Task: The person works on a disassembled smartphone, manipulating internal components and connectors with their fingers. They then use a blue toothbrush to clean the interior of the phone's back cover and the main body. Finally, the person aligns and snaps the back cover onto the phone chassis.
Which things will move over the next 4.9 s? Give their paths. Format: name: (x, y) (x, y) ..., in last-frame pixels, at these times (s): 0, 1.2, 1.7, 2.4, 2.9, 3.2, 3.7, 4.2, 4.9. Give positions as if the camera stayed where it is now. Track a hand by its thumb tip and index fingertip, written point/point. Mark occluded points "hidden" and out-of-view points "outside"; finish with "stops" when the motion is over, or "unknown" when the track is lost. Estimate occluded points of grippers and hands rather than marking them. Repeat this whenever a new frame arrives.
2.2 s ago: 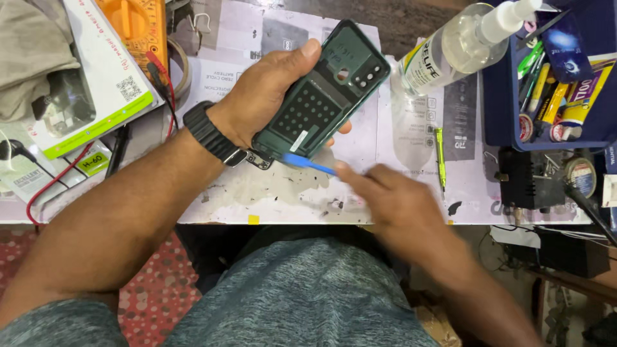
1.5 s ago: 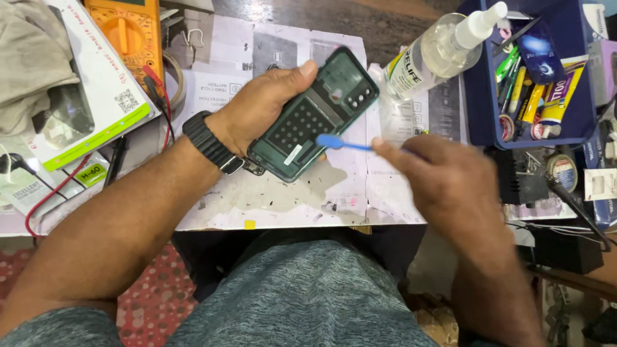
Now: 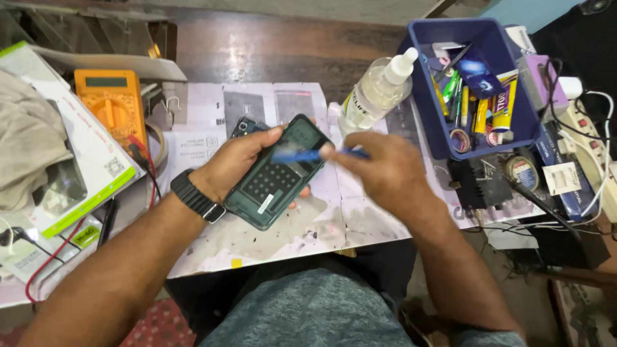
teal phone back cover: (280, 172) (288, 164) (274, 159) (276, 167) (268, 158) (268, 163) (271, 165) (272, 170) (273, 164)
blue toothbrush: (318, 155) (301, 132) (339, 133) (299, 160) (295, 212) (293, 214) (304, 166) (296, 172) (319, 130)
left hand: (276, 127)/(307, 146) (274, 128)/(303, 120) (261, 116)/(306, 128) (268, 121)/(304, 143) (255, 116)/(299, 136) (260, 116)/(301, 136) (262, 115)/(307, 129) (253, 109)/(310, 134) (254, 110)/(308, 128)
right hand: (355, 149)/(329, 142) (323, 156)/(312, 129) (365, 155)/(350, 131) (318, 178)/(305, 167) (329, 218)/(298, 203) (335, 213)/(304, 203) (344, 169)/(327, 155) (337, 170)/(316, 159) (351, 150)/(334, 130)

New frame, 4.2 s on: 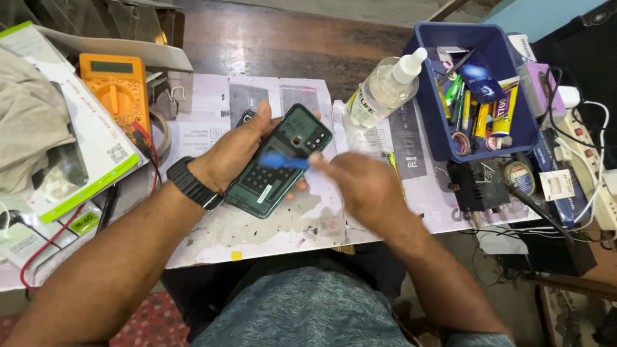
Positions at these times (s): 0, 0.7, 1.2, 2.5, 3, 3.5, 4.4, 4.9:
teal phone back cover: (279, 161) (280, 156) (277, 151) (272, 149) (274, 148) (265, 142) (341, 166) (314, 165)
blue toothbrush: (304, 164) (328, 122) (308, 138) (309, 188) (347, 138) (386, 152) (398, 169) (398, 169)
opened smartphone body: (246, 120) (246, 120) hidden hidden hidden hidden (252, 154) (239, 143)
left hand: (262, 98)/(318, 127) (263, 100)/(316, 120) (269, 100)/(311, 126) (268, 108)/(303, 130) (271, 102)/(307, 123) (261, 125)/(288, 117) (250, 160)/(227, 125) (295, 174)/(298, 161)
right hand: (344, 164)/(324, 152) (359, 144)/(344, 123) (331, 165)/(317, 139) (344, 188)/(315, 180) (381, 151)/(355, 132) (404, 171)/(390, 154) (354, 168)/(326, 154) (326, 179)/(311, 160)

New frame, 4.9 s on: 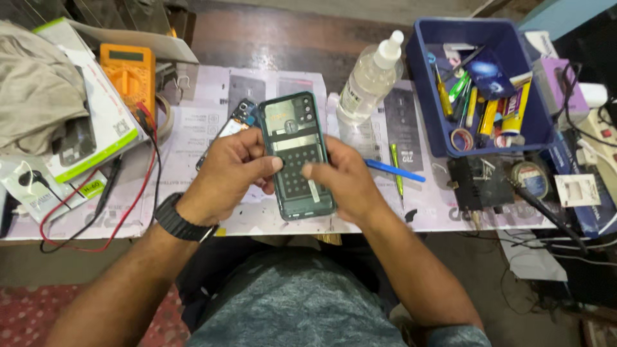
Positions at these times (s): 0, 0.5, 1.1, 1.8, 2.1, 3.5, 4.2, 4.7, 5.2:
teal phone back cover: (297, 156) (278, 166) (288, 149) (283, 174) (283, 174) (269, 171) (276, 177) (320, 149) (310, 165)
opened smartphone body: (231, 130) (231, 130) (231, 130) (231, 130) (231, 130) (231, 130) (231, 130) (243, 137) (247, 138)
left hand: (278, 163)/(283, 153) (274, 165)/(278, 155) (273, 183)/(253, 103) (269, 165)/(257, 119) (270, 170)/(255, 119) (262, 174)/(241, 124) (246, 156)/(248, 129) (251, 152)/(220, 119) (247, 152)/(219, 123)
right hand: (307, 170)/(295, 152) (280, 210)/(282, 152) (313, 164)/(301, 152) (290, 186)/(272, 189) (291, 185)/(273, 179) (300, 189)/(296, 181) (307, 192)/(286, 183) (332, 170)/(320, 142) (322, 194)/(320, 143)

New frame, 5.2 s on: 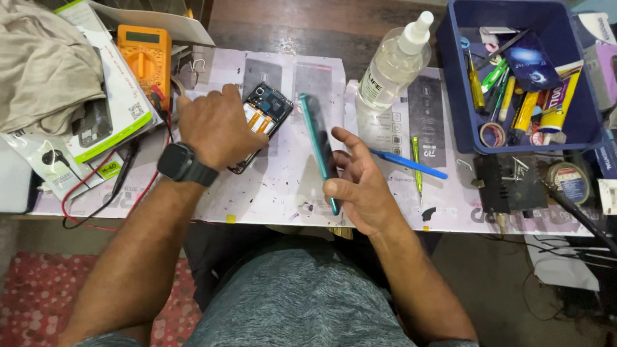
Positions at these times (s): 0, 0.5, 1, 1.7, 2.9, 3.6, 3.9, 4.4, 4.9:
teal phone back cover: (320, 154) (329, 145) (295, 128) (269, 125) (252, 117) (260, 119) (261, 119) (256, 117) (253, 116)
opened smartphone body: (258, 123) (257, 128) (235, 143) (206, 130) (200, 118) (220, 119) (223, 119) (219, 117) (219, 113)
left hand: (258, 138)/(232, 107) (262, 130)/(257, 124) (251, 117)/(278, 107) (255, 128)/(255, 97) (216, 120)/(246, 83) (263, 133)/(260, 91) (265, 135)/(267, 97) (248, 129)/(253, 88) (246, 129)/(255, 86)
right hand: (329, 185)/(332, 132) (353, 154)/(341, 127) (312, 144)/(311, 114) (279, 182)/(287, 114) (263, 176)/(274, 116) (267, 179)/(278, 118) (268, 179)/(279, 118) (271, 184)/(304, 123) (262, 179)/(288, 132)

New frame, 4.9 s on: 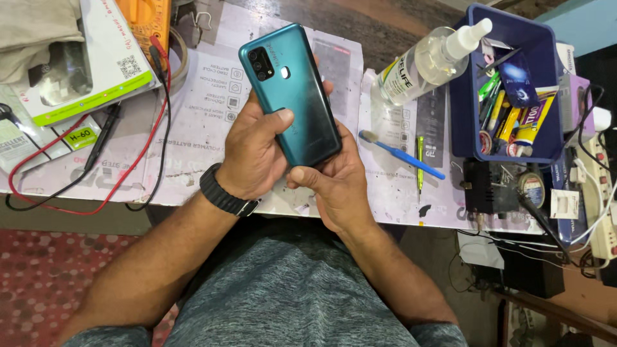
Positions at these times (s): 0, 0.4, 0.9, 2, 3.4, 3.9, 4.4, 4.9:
teal phone back cover: (290, 96) (299, 93) (308, 115) (285, 120) (299, 138) (295, 140) (300, 145) (304, 151)
opened smartphone body: (292, 97) (301, 94) (309, 114) (286, 119) (302, 134) (298, 136) (300, 145) (304, 151)
left hand: (290, 113)/(299, 62) (296, 111)/(297, 79) (257, 116)/(263, 108) (262, 118)/(278, 100) (263, 118)/(269, 105) (262, 124)/(267, 113) (275, 145)/(274, 124) (285, 153)/(281, 135)
right hand: (294, 171)/(317, 118) (309, 165)/(332, 116) (328, 166)/(354, 118) (311, 178)/(330, 127) (320, 171)/(344, 142) (320, 170)/(343, 151) (323, 165)/(340, 151) (318, 167)/(331, 152)

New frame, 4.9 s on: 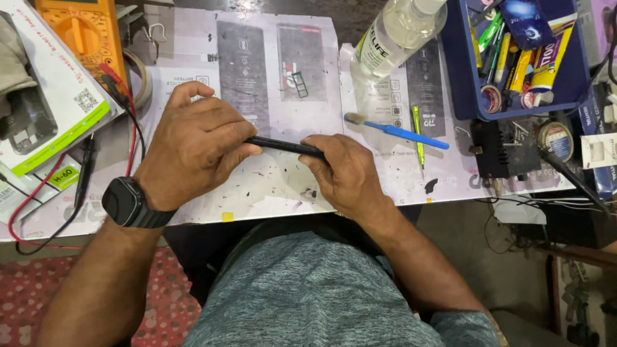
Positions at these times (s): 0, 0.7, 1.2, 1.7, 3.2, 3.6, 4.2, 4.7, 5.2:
teal phone back cover: (280, 146) (289, 154) (273, 148) (257, 150) (228, 149) (237, 173) (249, 174) (234, 172) (230, 151)
opened smartphone body: (280, 146) (289, 156) (274, 151) (258, 153) (228, 152) (228, 161) (229, 175) (229, 186) (229, 154)
left hand: (259, 152)/(250, 133) (258, 162)/(256, 135) (249, 160)/(245, 135) (219, 159)/(220, 136) (205, 160)/(198, 137) (202, 195)/(191, 173) (207, 207)/(203, 192) (210, 193)/(200, 172) (208, 162)/(208, 141)
right hand: (300, 159)/(310, 142) (330, 138)/(308, 149) (292, 165)/(295, 141) (287, 165)/(287, 143) (245, 161)/(241, 142) (243, 196)/(236, 180) (243, 206)/(239, 197) (249, 190)/(245, 175) (242, 165)/(235, 147)

